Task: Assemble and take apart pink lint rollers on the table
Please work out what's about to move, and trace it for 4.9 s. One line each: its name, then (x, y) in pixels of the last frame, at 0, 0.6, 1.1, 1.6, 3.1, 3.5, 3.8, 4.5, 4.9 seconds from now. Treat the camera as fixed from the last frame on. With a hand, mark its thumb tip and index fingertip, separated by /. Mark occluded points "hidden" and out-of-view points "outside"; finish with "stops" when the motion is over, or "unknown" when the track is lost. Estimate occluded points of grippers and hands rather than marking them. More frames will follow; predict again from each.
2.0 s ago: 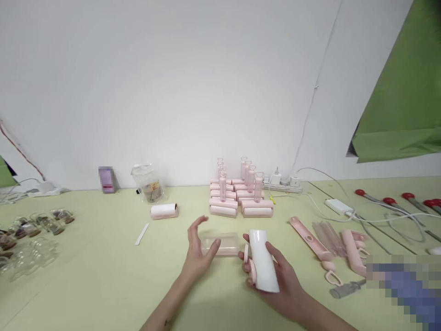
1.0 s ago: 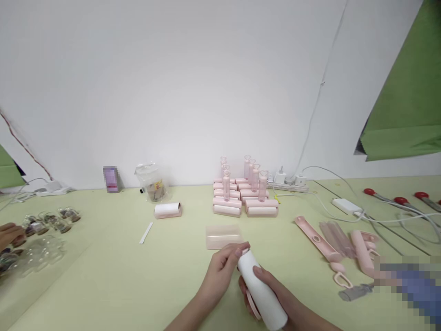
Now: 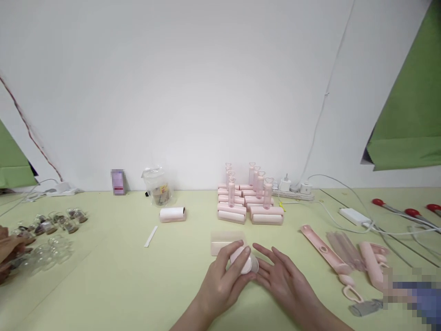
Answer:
white lint roll: (243, 260) (264, 271) (234, 271) (221, 256) (246, 321) (245, 287) (251, 285) (261, 280) (264, 285)
translucent pink roller cover: (226, 242) (226, 242) (226, 242) (226, 242) (226, 242) (226, 242) (226, 242) (263, 290) (265, 292)
pink roller frame: (324, 250) (324, 250) (319, 247) (287, 236) outside (260, 299) (267, 285) (261, 266) (264, 271)
round pink end plug: (254, 266) (264, 298) (234, 302) (227, 279) hidden hidden hidden hidden hidden
left hand: (245, 275)/(249, 249) (245, 266)/(238, 242) (236, 245)/(236, 247) (217, 233)/(220, 236) outside/(264, 311) (260, 318)/(258, 262) (258, 302)/(238, 235) (249, 298)/(244, 263) (246, 296)/(244, 262)
right hand: (270, 247)/(252, 244) (261, 304)/(260, 243) (307, 237)/(314, 234) (284, 220)/(276, 218) (281, 330)/outside (268, 286)/(267, 290) (264, 296)/(255, 262) (270, 272)/(260, 267) (303, 230)/(299, 231)

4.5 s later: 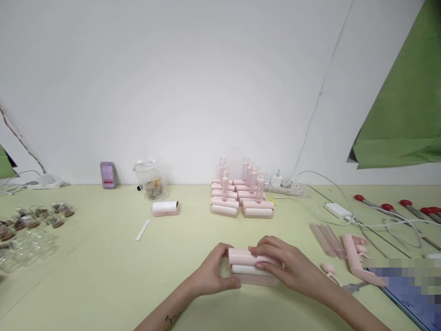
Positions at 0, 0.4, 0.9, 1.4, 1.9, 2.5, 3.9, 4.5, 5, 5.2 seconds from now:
white lint roll: (251, 269) (258, 276) (250, 285) (248, 280) (245, 281) (275, 301) (260, 268) (252, 254) (255, 267) (257, 272)
pink roller frame: (251, 257) (254, 262) (253, 263) (252, 264) (251, 263) (257, 265) (260, 264) (257, 257) (258, 263) (259, 266)
translucent pink handle tube: hidden hidden (288, 222) (259, 255) (252, 252) (257, 245) (259, 249) (258, 244) (259, 247) (259, 249)
pink heart-loop cap: (329, 272) (329, 272) (329, 272) (329, 272) (329, 272) (329, 272) (257, 225) (261, 227) stops
left hand: (238, 287)/(235, 254) (236, 285)/(235, 254) (237, 285)/(236, 254) (238, 286)/(236, 254) (239, 287)/(237, 254) (237, 292)/(232, 245) (254, 236)/(264, 251) (249, 227)/(266, 255) (248, 225)/(264, 255) (244, 224)/(262, 254)
right hand: (259, 262)/(250, 258) (292, 222)/(288, 224) (292, 228)/(292, 230) (269, 252)/(261, 253) (264, 258)/(253, 255) (270, 217)/(261, 203) (255, 229)/(261, 237) (257, 228)/(266, 238) (259, 228)/(266, 238) (254, 229)/(268, 235)

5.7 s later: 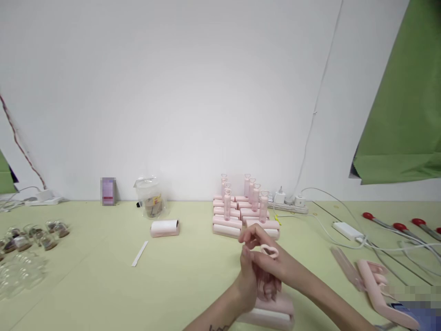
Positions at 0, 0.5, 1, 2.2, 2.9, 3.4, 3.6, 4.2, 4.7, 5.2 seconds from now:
white lint roll: (269, 314) hidden hidden outside (230, 245) stops
white lint roll: (165, 226) (165, 226) (165, 226) (165, 226) (165, 226) (168, 239) (216, 263) (267, 281) (276, 286) (282, 287)
translucent pink roller cover: (267, 322) hidden hidden outside (241, 275) (230, 250) (230, 250) (230, 250) hidden hidden
translucent pink roller cover: (165, 233) (165, 233) (165, 233) (165, 233) (165, 233) (168, 245) (217, 269) (265, 284) (257, 266) (230, 263)
pink roller frame: (274, 303) hidden hidden (269, 318) (241, 258) (231, 235) stops
translucent pink handle tube: hidden hidden hidden (267, 289) (230, 216) stops
right hand: (250, 253)/(248, 248) (251, 269)/(234, 254) (259, 272)/(233, 244) (272, 307)/(260, 254) (219, 241)/(214, 219) (169, 241)/(171, 232) (225, 253)/(217, 256) (273, 265)/(252, 272) (273, 268)/(258, 277) (279, 267)/(260, 261)

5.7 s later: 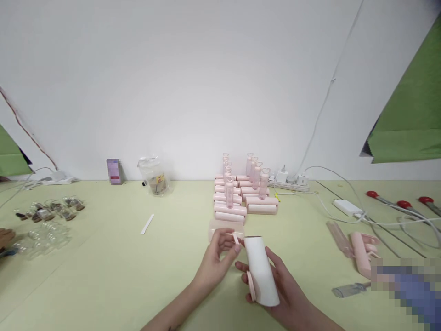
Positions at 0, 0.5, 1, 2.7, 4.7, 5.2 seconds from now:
white lint roll: (261, 271) (260, 287) (239, 248) (220, 252) hidden (240, 293)
pink roller frame: (360, 254) (360, 254) (360, 254) (329, 219) hidden hidden
round pink end plug: (236, 239) (244, 251) (227, 234) hidden hidden hidden
round pink end plug: (251, 286) (252, 305) (249, 263) (219, 275) hidden hidden
left hand: (240, 246)/(237, 235) (247, 263)/(253, 245) (228, 246)/(235, 226) (220, 230)/(228, 233) unknown
right hand: (260, 248)/(244, 255) (254, 258)/(242, 284) (266, 240)/(249, 238) (330, 209)/(331, 218) unknown

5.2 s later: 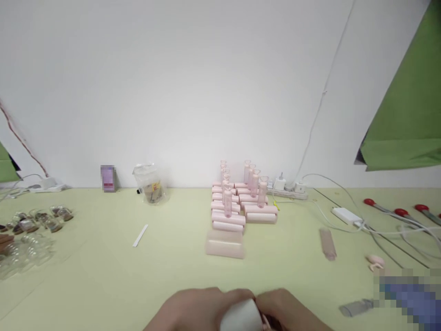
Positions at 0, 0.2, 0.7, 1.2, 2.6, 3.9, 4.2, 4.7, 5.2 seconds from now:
white lint roll: (241, 317) (242, 322) (237, 308) (227, 273) (228, 287) (229, 292) (260, 313) (230, 321) outside
pink roller frame: hidden outside outside (242, 276) (242, 283) (246, 293) (265, 295) (233, 305) (232, 312)
translucent pink handle tube: (327, 244) (327, 244) (327, 244) (327, 244) (279, 277) (281, 290) (274, 260) (224, 271) (224, 273)
pink heart-loop cap: (376, 263) (376, 263) (376, 263) (376, 263) (376, 263) (376, 263) (376, 263) (335, 251) (302, 240)
left hand: outside/(251, 313) outside/(256, 310) outside/(249, 313) (235, 265)/(239, 254) (245, 279)/(235, 270) (245, 278)/(248, 280) (232, 269)/(236, 241) (236, 266)/(233, 276) (236, 261)/(240, 261)

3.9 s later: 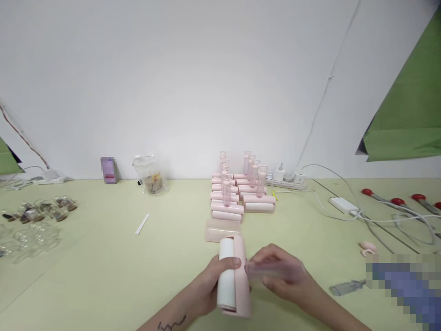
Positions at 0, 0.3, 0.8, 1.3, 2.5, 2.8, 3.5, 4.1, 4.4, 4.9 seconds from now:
white lint roll: (226, 274) (254, 292) (225, 298) (224, 308) (225, 315) (224, 316) hidden hidden (223, 299) (225, 233)
translucent pink roller cover: (223, 230) (223, 230) (223, 230) (223, 230) (223, 230) (223, 230) (223, 230) (223, 230) (221, 234) (220, 238)
pink roller frame: (241, 275) (259, 276) (229, 285) (228, 291) (231, 300) (230, 301) hidden hidden (223, 286) (229, 220)
translucent pink handle tube: (274, 271) (269, 245) (220, 255) (220, 258) (221, 264) (221, 264) hidden hidden (221, 272) (244, 209)
pink heart-loop cap: (368, 249) (368, 249) (329, 238) (296, 228) (214, 246) (215, 247) (236, 256) (233, 255) (219, 248) (266, 193)
left hand: (241, 261)/(244, 264) (228, 253)/(233, 228) (233, 251)/(229, 259) (233, 247)/(236, 247) (239, 267)/(233, 254) (241, 272)/(234, 251) (232, 240)/(238, 286) (231, 251)/(238, 289) (200, 227)/(237, 256) (213, 238)/(208, 218)
right hand: (263, 278)/(258, 267) (263, 259)/(259, 249) (344, 231)/(338, 233) (292, 220)/(285, 221) (214, 247)/(217, 265) (214, 249)/(214, 261) (219, 244)/(203, 246) (216, 252)/(213, 265) (225, 258)/(213, 245) (254, 197)/(249, 194)

